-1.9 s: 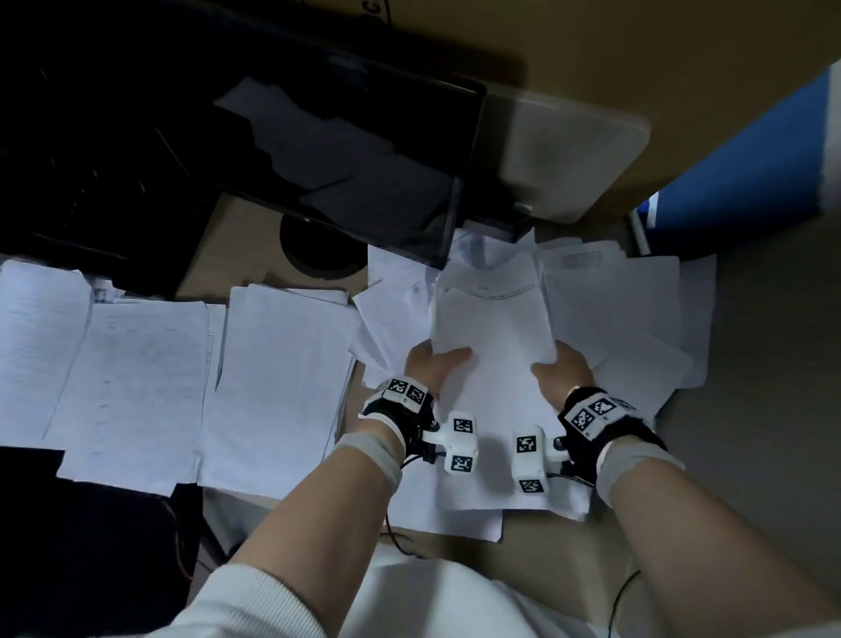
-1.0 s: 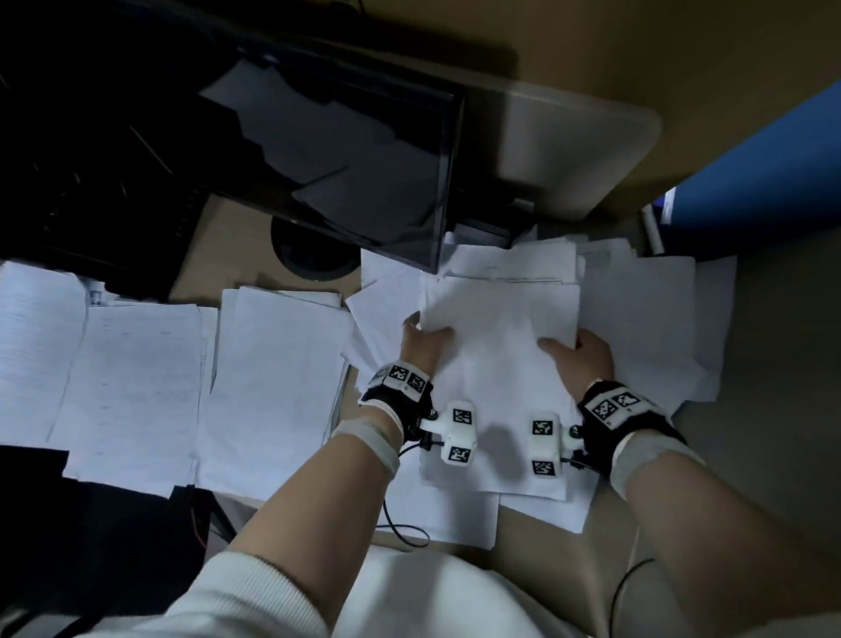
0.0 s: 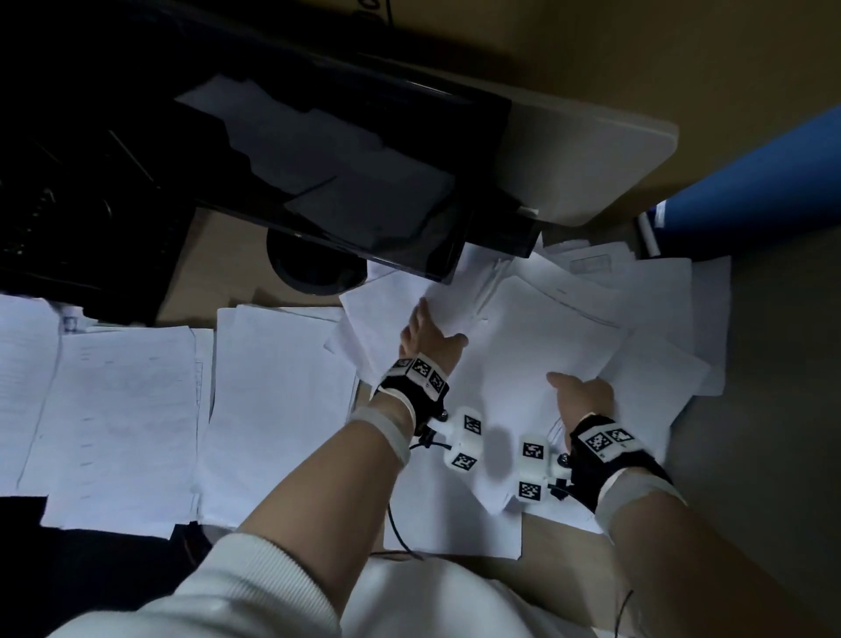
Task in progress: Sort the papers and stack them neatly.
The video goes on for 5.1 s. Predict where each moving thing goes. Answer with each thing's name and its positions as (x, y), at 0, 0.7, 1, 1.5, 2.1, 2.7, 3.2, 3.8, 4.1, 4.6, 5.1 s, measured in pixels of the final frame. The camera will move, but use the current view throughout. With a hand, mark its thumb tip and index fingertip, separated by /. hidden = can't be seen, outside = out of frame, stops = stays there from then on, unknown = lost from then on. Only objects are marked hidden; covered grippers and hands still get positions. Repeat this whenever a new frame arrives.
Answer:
stack of white papers: (519, 375) (543, 421) (549, 385) (535, 351) (531, 416) (515, 411) (508, 404) (505, 396) (504, 402) (494, 413) (447, 405)
left hand: (459, 338)/(418, 298) (457, 358)/(429, 316) (456, 335)/(433, 295) (474, 336)/(445, 319) (492, 425)/(469, 425) (467, 430)/(460, 433) (458, 439)/(451, 431) (488, 421)/(469, 436) (474, 424)/(452, 429) (480, 438)/(452, 457) (449, 455)/(436, 487)
right hand: (549, 374)/(579, 386) (598, 425)/(602, 422) (575, 406)/(601, 416) (538, 377)/(570, 398) (587, 427)/(589, 444) (613, 442)/(592, 446) (587, 460)/(574, 488) (541, 427)/(572, 425) (554, 433)/(589, 430) (564, 482)/(572, 462) (541, 411)/(556, 383)

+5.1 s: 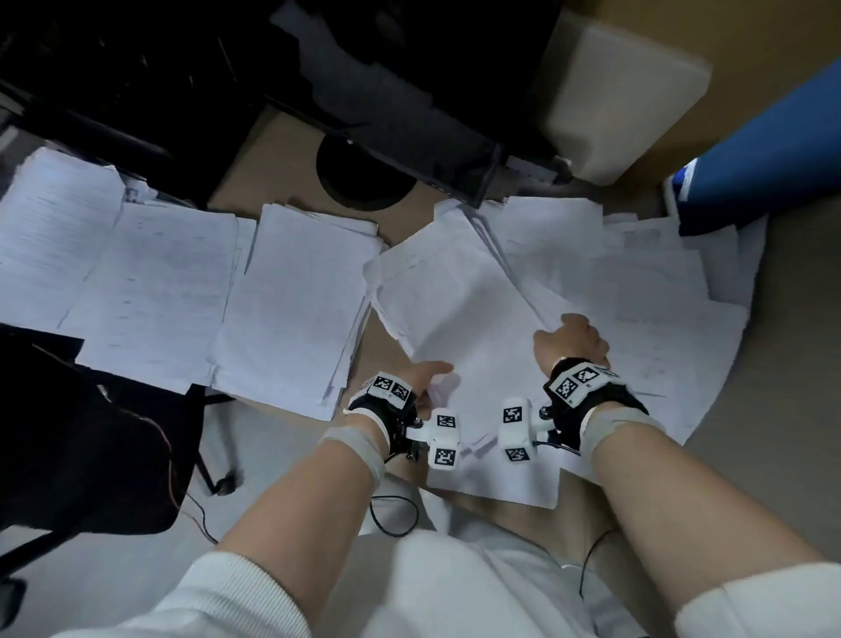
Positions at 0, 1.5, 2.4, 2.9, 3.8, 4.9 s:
stack of white papers: (460, 322) (503, 376) (542, 376) (521, 389) (513, 362) (485, 317)
white sheet with faint writing: hidden hidden hidden (634, 336) (619, 270) (637, 287)
left hand: (454, 367)/(436, 397) (477, 372)/(451, 377) (446, 356)/(451, 359) (468, 406)/(451, 412) (480, 377)/(445, 374) (437, 312)/(423, 294)
right hand: (547, 339)/(565, 321) (533, 399)/(539, 397) (586, 408)/(585, 389) (546, 404)/(598, 405) (545, 365)/(549, 367) (682, 357)/(666, 351)

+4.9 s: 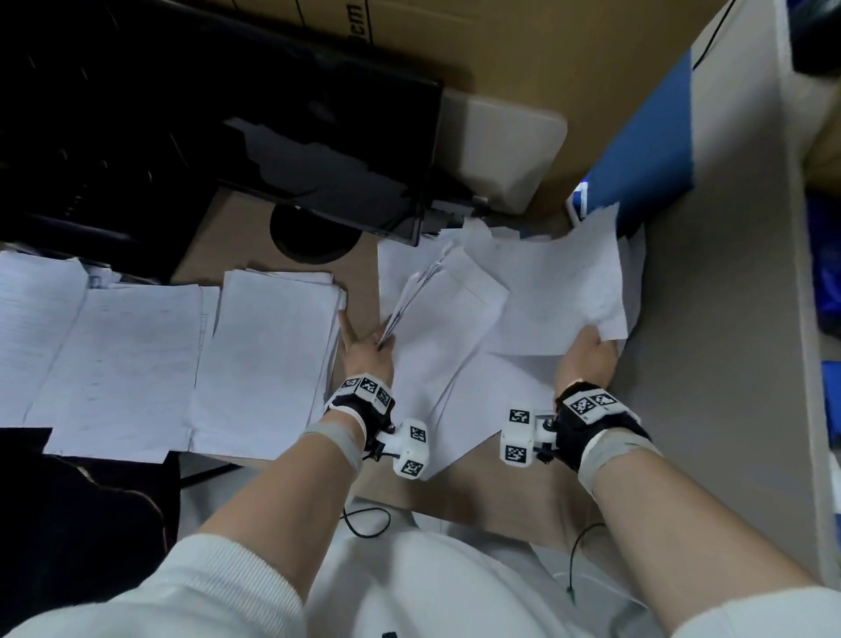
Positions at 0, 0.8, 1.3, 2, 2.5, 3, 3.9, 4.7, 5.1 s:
stack of white papers: (434, 335) (435, 388) (426, 395) (427, 386) (428, 386) (450, 392) (434, 363) (465, 310) (478, 333)
white sheet with faint writing: (555, 289) (541, 347) (461, 330) hidden hidden hidden hidden hidden hidden
left hand: (391, 338)/(377, 325) (389, 389)/(373, 379) (381, 339)/(347, 320) (388, 372)/(341, 365) (397, 372)/(370, 372) (374, 391)/(365, 390) (398, 363)/(385, 357) (423, 328)/(412, 316) (454, 313)/(407, 281)
right hand: (593, 334)/(584, 334) (566, 346)/(567, 354) (490, 307)/(481, 304) (458, 378)/(503, 378) (450, 377)/(480, 373) (509, 383)/(507, 382) (446, 348)/(481, 353) (498, 334)/(506, 316) (517, 324)/(537, 299)

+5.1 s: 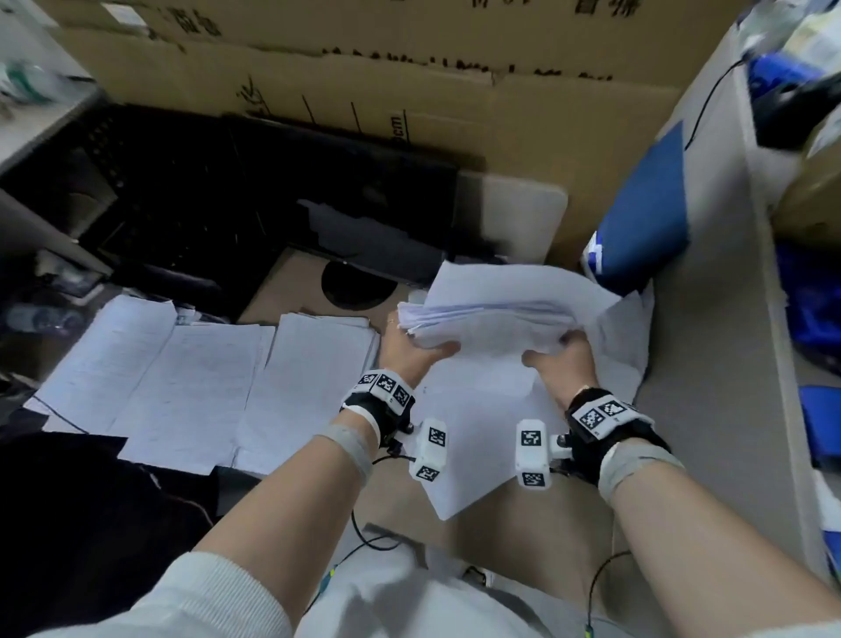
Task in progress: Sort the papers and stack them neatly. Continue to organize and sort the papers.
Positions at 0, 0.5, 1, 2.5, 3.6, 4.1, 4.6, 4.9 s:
stack of white papers: (489, 362) (473, 340) (473, 352) (343, 379) (140, 405) (165, 408) (165, 387) (151, 381)
blank white sheet: hidden hidden hidden hidden (237, 373) (256, 376) (234, 361) (308, 387)
left hand: (466, 341)/(428, 316) (439, 332)/(431, 320) (452, 334)/(434, 324) (368, 375)/(379, 394) (150, 417)/(144, 429) (174, 428)/(176, 431) (182, 393)/(186, 405) (159, 384)/(161, 394)
right hand: (524, 355)/(544, 334) (500, 336)/(508, 333) (493, 344)/(503, 333) (357, 413)/(363, 360) (203, 399)/(213, 428) (255, 397)/(263, 415) (216, 372)/(225, 392) (321, 392)/(332, 391)

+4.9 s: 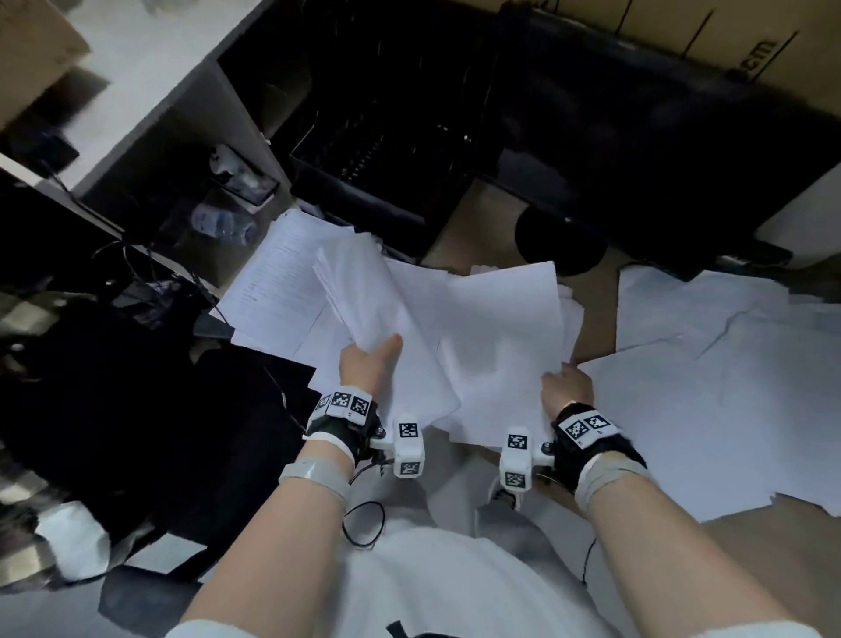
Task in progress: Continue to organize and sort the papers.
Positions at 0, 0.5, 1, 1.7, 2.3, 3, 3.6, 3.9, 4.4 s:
stack of white papers: (384, 329) (407, 337) (437, 334) (378, 346) (334, 308) (416, 360) (415, 364) (407, 351) (381, 364)
blank white sheet: (502, 353) (513, 351) (533, 322) (533, 322) (533, 322) (533, 322) hidden hidden hidden
blank white sheet: hidden hidden hidden (431, 303) (387, 301) (483, 346) (512, 347) (511, 345) (523, 326)
left hand: (398, 337)/(387, 343) (414, 348)/(412, 351) (461, 352)/(443, 368) (374, 351)/(365, 374) (361, 317)/(362, 325) (417, 379)/(424, 381) (406, 362)/(417, 381) (407, 360)/(412, 372) (377, 387)/(387, 390)
right hand: (554, 373)/(554, 371) (558, 378)/(561, 372) (483, 389)/(476, 331) (453, 324)/(447, 338) (372, 321)/(401, 335) (554, 384)/(546, 402) (563, 395)/(561, 388) (552, 383)/(572, 392) (471, 358)/(475, 370)

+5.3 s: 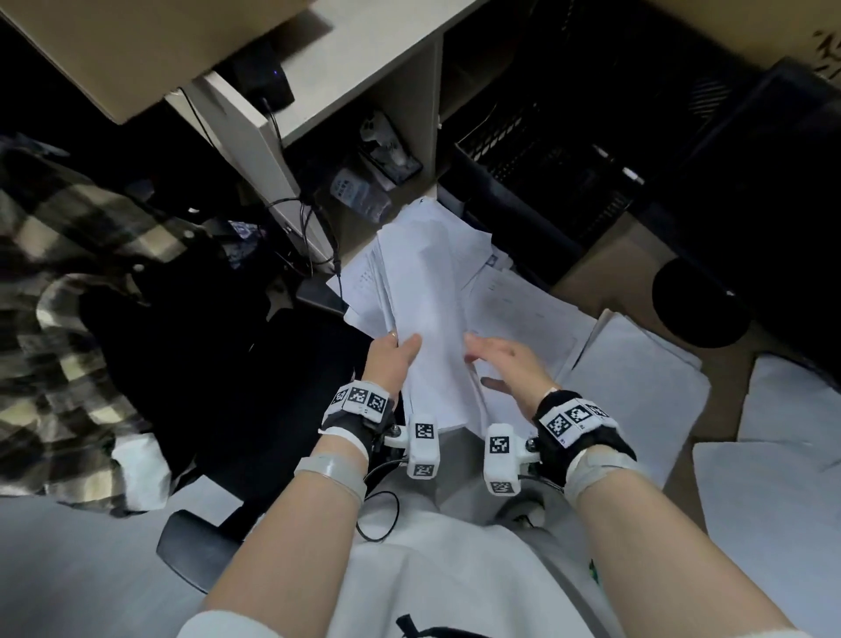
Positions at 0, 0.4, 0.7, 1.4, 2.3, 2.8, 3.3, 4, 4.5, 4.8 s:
stack of white papers: (428, 326) (408, 317) (399, 315) (409, 295) (363, 287) (341, 301) (374, 318) (401, 291) (459, 307) (469, 301)
white sheet with lines of text: (453, 329) (445, 324) (431, 322) (446, 290) (489, 231) (434, 256) (447, 261) stops
left hand: (418, 339)/(423, 337) (417, 331)/(421, 332) (408, 331)/(416, 327) (403, 308)/(406, 309) (364, 295)/(366, 302) (337, 313)/(341, 319) (369, 326)/(371, 333) (413, 294)/(396, 324) (440, 302)/(446, 333) (470, 323)/(469, 317)
right hand: (461, 345)/(462, 354) (459, 347)/(464, 347) (444, 335)/(456, 337) (449, 304)/(443, 316) (444, 273)/(451, 268) (406, 263)/(422, 263) (458, 329)/(481, 327) (438, 297)/(442, 288) (491, 339)/(495, 339) (506, 304)/(504, 311)

